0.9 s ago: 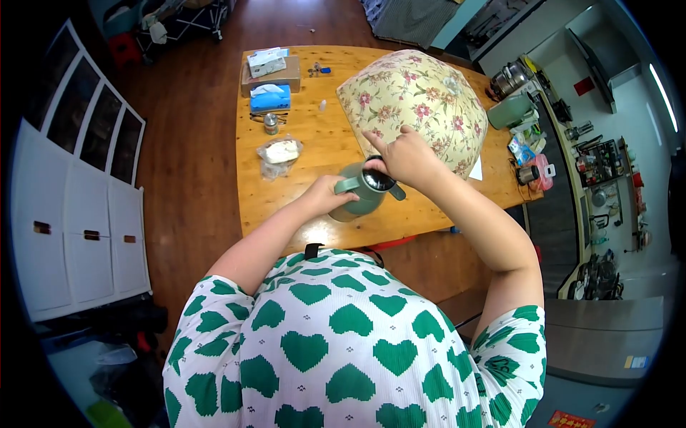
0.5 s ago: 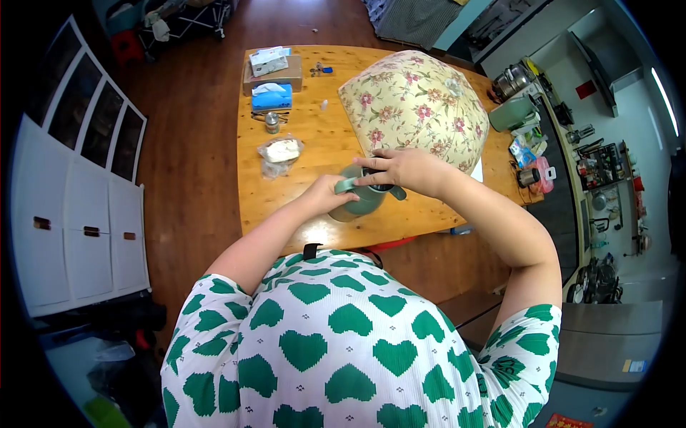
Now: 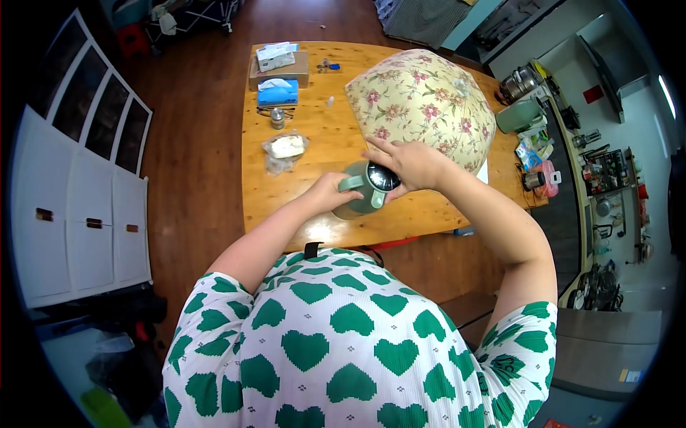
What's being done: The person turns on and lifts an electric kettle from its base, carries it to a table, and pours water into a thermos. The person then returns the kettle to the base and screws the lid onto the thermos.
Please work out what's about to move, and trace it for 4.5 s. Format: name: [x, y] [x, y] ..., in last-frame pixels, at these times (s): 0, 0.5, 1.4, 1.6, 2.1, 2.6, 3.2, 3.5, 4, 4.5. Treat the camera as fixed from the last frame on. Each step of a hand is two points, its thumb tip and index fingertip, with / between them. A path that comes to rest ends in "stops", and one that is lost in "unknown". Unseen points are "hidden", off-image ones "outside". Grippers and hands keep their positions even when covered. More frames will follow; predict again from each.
green thermos jug: [360, 194] [360, 194] [363, 201] [363, 200] [385, 180] [387, 176] [476, 215] [518, 215] [538, 189] [541, 150]
shiny thermos lid with green lever: [383, 175] [385, 174] [386, 176] [385, 175] [402, 163] [404, 160] [495, 208] [533, 209] [550, 182] [551, 144]
left hand: [359, 198]/[356, 194] [358, 197]/[355, 193] [357, 196]/[357, 186] [356, 196]/[356, 186] [386, 224]/[374, 193] [359, 199]/[357, 154] [451, 237]/[450, 191] [497, 231]/[500, 194] [523, 203]/[524, 171] [532, 164]/[529, 138]
right hand: [390, 196]/[367, 160] [395, 195]/[365, 170] [368, 191]/[386, 159] [367, 189]/[384, 158] [393, 195]/[410, 179] [397, 188]/[383, 201] [486, 218]/[476, 233] [524, 215]/[515, 224] [545, 189]/[535, 194] [546, 155]/[538, 157]

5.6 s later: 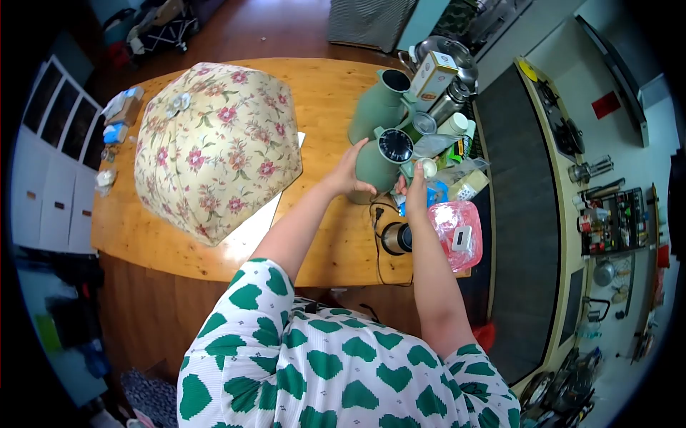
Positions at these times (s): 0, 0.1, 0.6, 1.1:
green thermos jug: [379, 165] [379, 166] [350, 191] hidden
shiny thermos lid with green lever: [396, 146] [395, 146] [382, 154] hidden
left hand: [375, 195]/[364, 137] [376, 194]/[361, 135] [290, 269]/[286, 251] [142, 372]/[137, 368]
right hand: [420, 162]/[402, 172] [420, 162]/[401, 172] [350, 208]/[356, 197] [134, 361]/[133, 360]

